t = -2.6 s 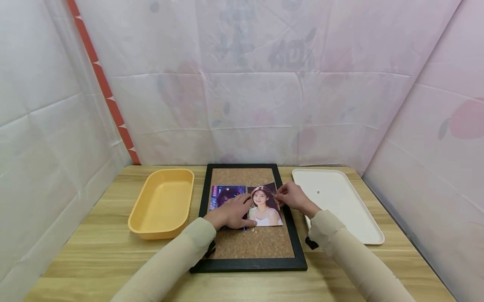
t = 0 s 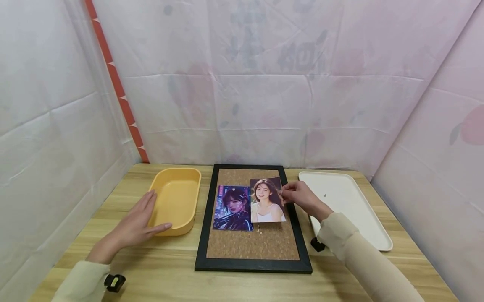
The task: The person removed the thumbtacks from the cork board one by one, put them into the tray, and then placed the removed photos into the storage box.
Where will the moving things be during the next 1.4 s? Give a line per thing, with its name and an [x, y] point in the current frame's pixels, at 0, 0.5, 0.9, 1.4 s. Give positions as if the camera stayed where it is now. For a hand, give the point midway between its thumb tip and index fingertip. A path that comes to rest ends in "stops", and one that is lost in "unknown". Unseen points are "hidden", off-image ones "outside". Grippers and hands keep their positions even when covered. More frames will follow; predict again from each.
photo of a woman in a white top: [267, 200] [264, 196] [260, 194] [252, 191]
right hand: [285, 195] [283, 190] [279, 187] [271, 184]

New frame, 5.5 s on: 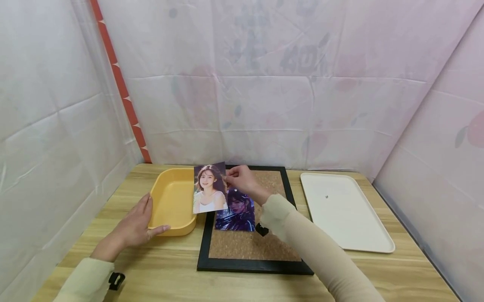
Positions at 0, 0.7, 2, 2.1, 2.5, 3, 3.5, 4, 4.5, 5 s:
photo of a woman in a white top: [209, 188] [198, 190] [183, 193] [181, 194] [177, 195] [174, 197] [175, 199] [175, 199] [175, 201] [173, 205]
right hand: [227, 180] [215, 183] [201, 186] [199, 186] [194, 187] [190, 189] [190, 191] stops

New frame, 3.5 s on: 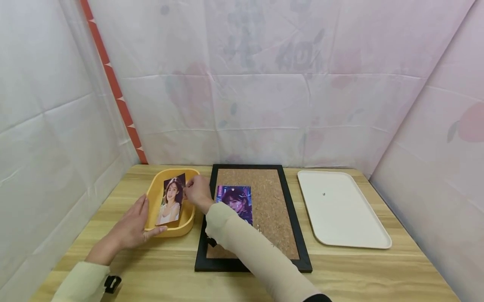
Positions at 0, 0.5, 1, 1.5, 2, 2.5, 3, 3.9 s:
left hand: [158, 214] [159, 213] [159, 214] [158, 214] [158, 216] [158, 215] [158, 214] [172, 206]
right hand: [187, 192] [188, 192] [189, 194] [189, 195] [185, 196] [195, 195] [209, 192] [239, 183]

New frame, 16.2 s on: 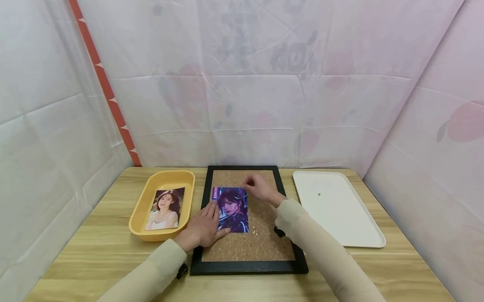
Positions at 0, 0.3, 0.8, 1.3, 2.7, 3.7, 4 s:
small metal thumbtack: [243, 185] [246, 186] [251, 186] [255, 186] [270, 190] [279, 193] [282, 195]
right hand: [247, 188] [250, 188] [256, 188] [261, 188] [276, 192] [285, 195] [289, 195]

